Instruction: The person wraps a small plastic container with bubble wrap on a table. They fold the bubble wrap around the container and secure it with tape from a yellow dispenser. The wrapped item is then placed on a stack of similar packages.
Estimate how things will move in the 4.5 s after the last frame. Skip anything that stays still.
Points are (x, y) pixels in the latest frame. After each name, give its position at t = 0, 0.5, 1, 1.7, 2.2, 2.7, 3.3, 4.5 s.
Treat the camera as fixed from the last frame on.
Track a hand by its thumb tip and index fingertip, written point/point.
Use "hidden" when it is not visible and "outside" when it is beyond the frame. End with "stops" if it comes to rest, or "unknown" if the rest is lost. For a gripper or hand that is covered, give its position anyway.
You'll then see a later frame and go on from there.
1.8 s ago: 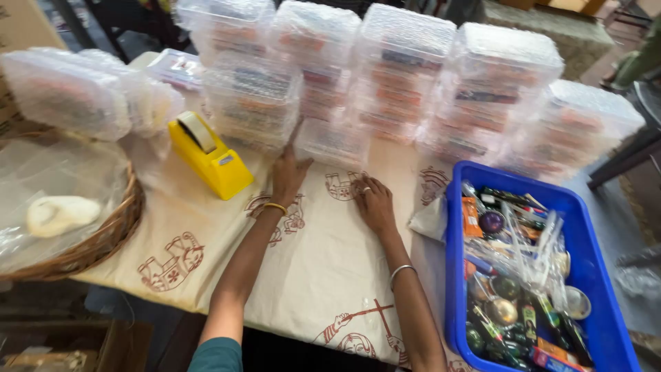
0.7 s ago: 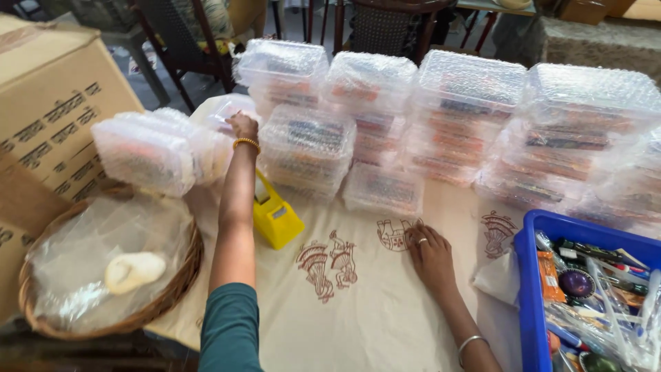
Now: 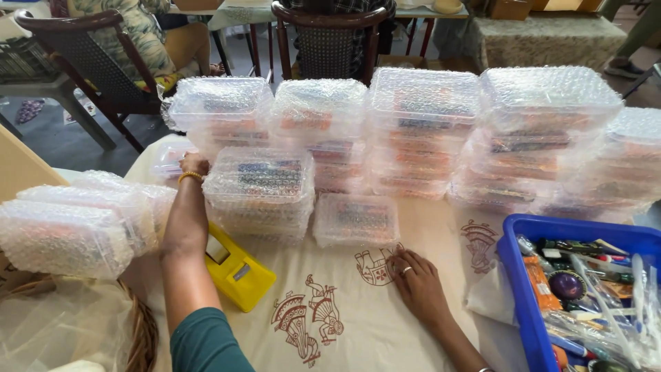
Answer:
small clear plastic container with colourful items: (174, 162) (165, 121) (91, 79) (372, 187) (395, 295) (405, 321) stops
crumpled bubble wrap piece: hidden hidden hidden hidden hidden hidden outside (402, 298)
left hand: (204, 165)/(198, 163) (170, 136)/(165, 139) (85, 72)/(86, 80) (290, 128)/(306, 124) (403, 314)/(412, 296) outside outside (358, 252)/(389, 239)
right hand: (394, 274)/(394, 258) (396, 275)/(394, 259) (398, 276)/(397, 260) (433, 247)/(418, 242) (432, 256)/(405, 254) (420, 256)/(430, 238) (425, 266)/(427, 257) (464, 288)/(426, 251)

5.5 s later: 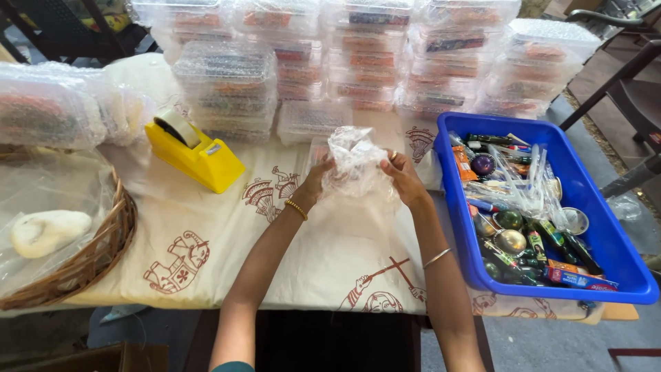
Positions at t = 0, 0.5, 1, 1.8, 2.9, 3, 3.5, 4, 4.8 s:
crumpled bubble wrap piece: (355, 174) hidden outside outside outside outside hidden hidden hidden
clear bubble wrap sheet: outside outside outside outside outside outside (245, 149) (351, 159) (345, 188)
left hand: (336, 160)/(346, 146) (82, 281)/(52, 260) outside outside outside outside (231, 112)/(261, 116) (322, 138)/(332, 135) (321, 166)/(329, 139)
right hand: (379, 162)/(387, 169) (374, 161)/(379, 152) (374, 158)/(382, 152) (374, 154)/(377, 154) (372, 155)/(377, 155) (373, 154)/(378, 155) (367, 153)/(356, 147) (387, 161)/(390, 149) (368, 174)/(368, 171)

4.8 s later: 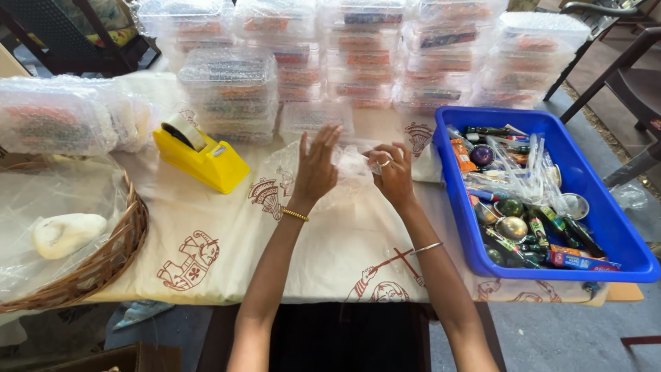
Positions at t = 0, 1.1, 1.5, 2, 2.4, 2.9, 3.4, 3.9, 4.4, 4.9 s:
clear bubble wrap sheet: (349, 176) (353, 139) (347, 153) (348, 143) (343, 154) (350, 164) (350, 148) (328, 154) (321, 160) (336, 152)
left hand: (326, 155)/(333, 128) (319, 141)/(321, 137) (329, 149)/(320, 131) (307, 140)/(306, 141) (324, 149)/(301, 120) (328, 145)/(323, 146) (308, 137)/(297, 125) (295, 138)/(301, 135) (283, 139)/(295, 143) (294, 137)/(299, 137)
right hand: (371, 161)/(371, 157) (381, 155)/(384, 147) (386, 147)/(384, 142) (381, 152)/(385, 145) (370, 161)/(378, 150) (364, 156)/(374, 141) (402, 141)/(407, 137) (389, 153)/(384, 144) (360, 184)/(358, 158) (382, 147)/(386, 135)

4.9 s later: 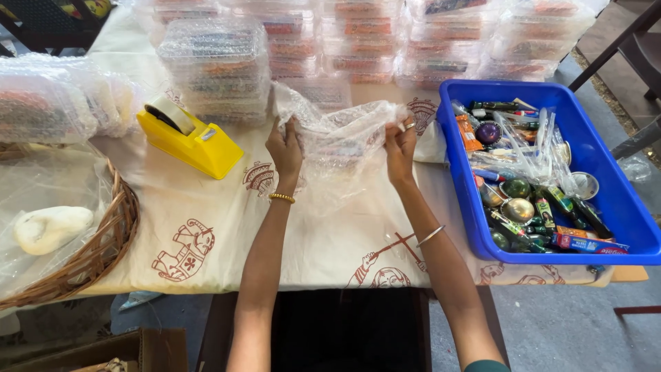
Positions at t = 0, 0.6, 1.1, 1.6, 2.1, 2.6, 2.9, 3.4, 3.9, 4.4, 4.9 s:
clear bubble wrap sheet: (337, 132) (337, 131) (348, 126) (342, 110) (339, 117) (347, 74) (351, 112) (328, 121) (348, 137) (336, 130) (326, 118)
left hand: (291, 117)/(296, 116) (289, 118)/(289, 116) (342, 107)/(320, 77) (331, 65)/(329, 66) (306, 64)/(304, 65) (395, 173)/(381, 107) (348, 135)/(351, 104) (340, 133)/(342, 126) (341, 142)/(321, 119) (312, 124)/(315, 120) (310, 111)/(303, 139)
right hand: (386, 127)/(390, 113) (397, 123)/(401, 120) (403, 117)/(395, 128) (373, 151)/(374, 146) (385, 132)/(383, 139) (403, 115)/(398, 114) (417, 113)/(395, 106) (365, 137)/(364, 131) (413, 114)/(413, 110) (399, 121)/(404, 112) (364, 143)/(377, 111)

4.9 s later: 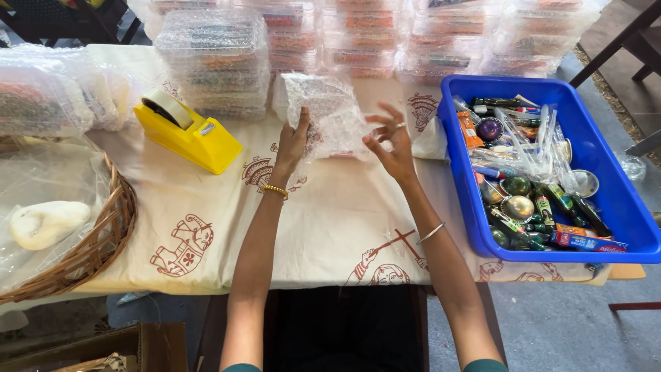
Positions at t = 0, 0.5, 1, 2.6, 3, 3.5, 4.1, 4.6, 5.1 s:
clear bubble wrap sheet: (322, 116) (326, 119) (316, 123) (294, 119) (285, 123) (301, 110) (331, 112) (225, 116) (280, 135)
left hand: (306, 109)/(299, 137) (316, 115)/(308, 143) (292, 113)/(278, 105) (293, 148)/(285, 135) (318, 127)/(313, 117) (316, 136)/(312, 131) (291, 114)/(301, 124) (277, 116)/(287, 116) (303, 142)/(309, 144)
right hand: (361, 142)/(374, 110) (358, 147)/(359, 142) (351, 165)/(348, 159) unknown

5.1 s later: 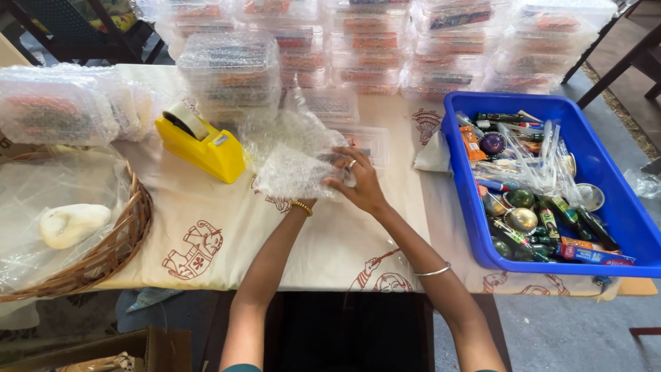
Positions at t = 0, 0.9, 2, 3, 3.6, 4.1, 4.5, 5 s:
clear bubble wrap sheet: (294, 150) (350, 119) (389, 126) (342, 131) (333, 133) (322, 137) (326, 144) (326, 143)
left hand: (315, 157)/(321, 159) (299, 129)/(297, 132) (354, 157)/(342, 124) (326, 138)/(304, 135) (309, 147)/(301, 150) (307, 141)/(301, 153) (298, 140)/(278, 132) (352, 160)/(345, 148)
right hand: (328, 178)/(337, 162) (406, 140)/(427, 129) (440, 135)/(430, 126) (394, 149)/(400, 143) (387, 154)/(390, 150) (366, 157)/(370, 153) (365, 157)/(383, 160) (374, 151)/(391, 164)

